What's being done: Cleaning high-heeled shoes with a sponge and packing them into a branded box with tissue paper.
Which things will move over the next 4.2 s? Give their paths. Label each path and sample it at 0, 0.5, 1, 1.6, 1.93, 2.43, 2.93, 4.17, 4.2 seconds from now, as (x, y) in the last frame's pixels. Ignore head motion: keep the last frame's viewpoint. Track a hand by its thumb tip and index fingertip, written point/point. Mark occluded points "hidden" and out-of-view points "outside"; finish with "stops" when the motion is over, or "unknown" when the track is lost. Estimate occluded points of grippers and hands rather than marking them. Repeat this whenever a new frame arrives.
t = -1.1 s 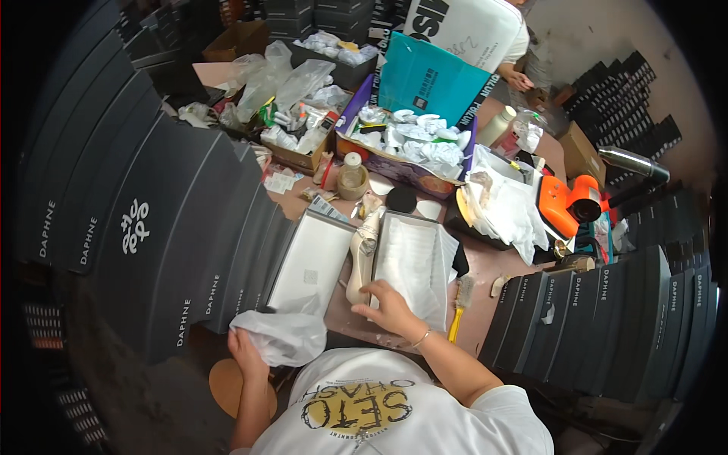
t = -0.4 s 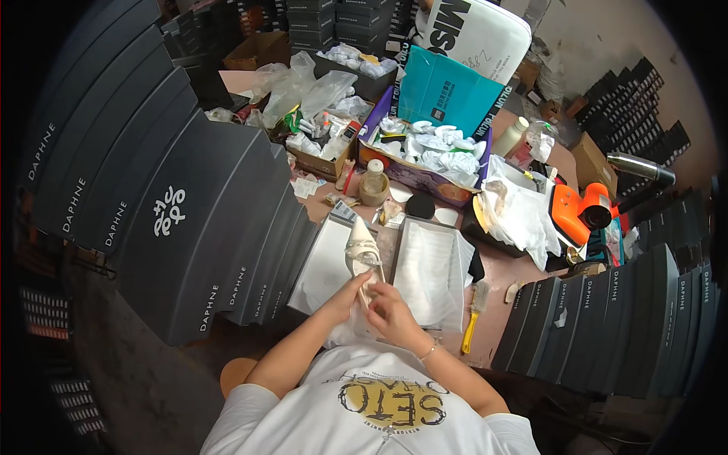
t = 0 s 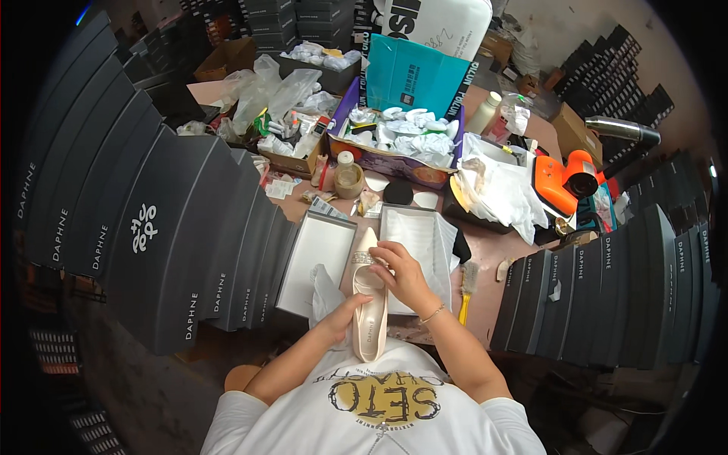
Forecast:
cream high-heeled shoe: (369, 296) (413, 252) (415, 291) (415, 283) (427, 253) (404, 257) (403, 262) (386, 270) (385, 269)
translucent white shoe bag: (326, 300) (354, 302) (401, 240) (403, 234) (424, 252) (404, 264) (398, 268) (375, 272) (374, 272)
white packing sheet: (417, 249) (417, 249) (417, 249) (417, 249) (417, 249) (417, 249) (417, 249) (421, 280) (420, 280)
left hand: (368, 295)/(380, 297) (354, 272)/(364, 246) (390, 248)/(401, 236) (386, 256)/(395, 241) (446, 341)/(469, 330) (369, 293)/(354, 264) (373, 250)/(354, 216) (387, 290)/(383, 274) (384, 297)/(384, 281)
right hand: (373, 268)/(374, 247) (406, 309)/(420, 266) (444, 319)/(417, 295) (455, 301)/(420, 287) (436, 272)/(425, 257) (368, 298)/(368, 273) (408, 310)/(418, 279) (429, 300)/(426, 289) (423, 300)/(426, 286)

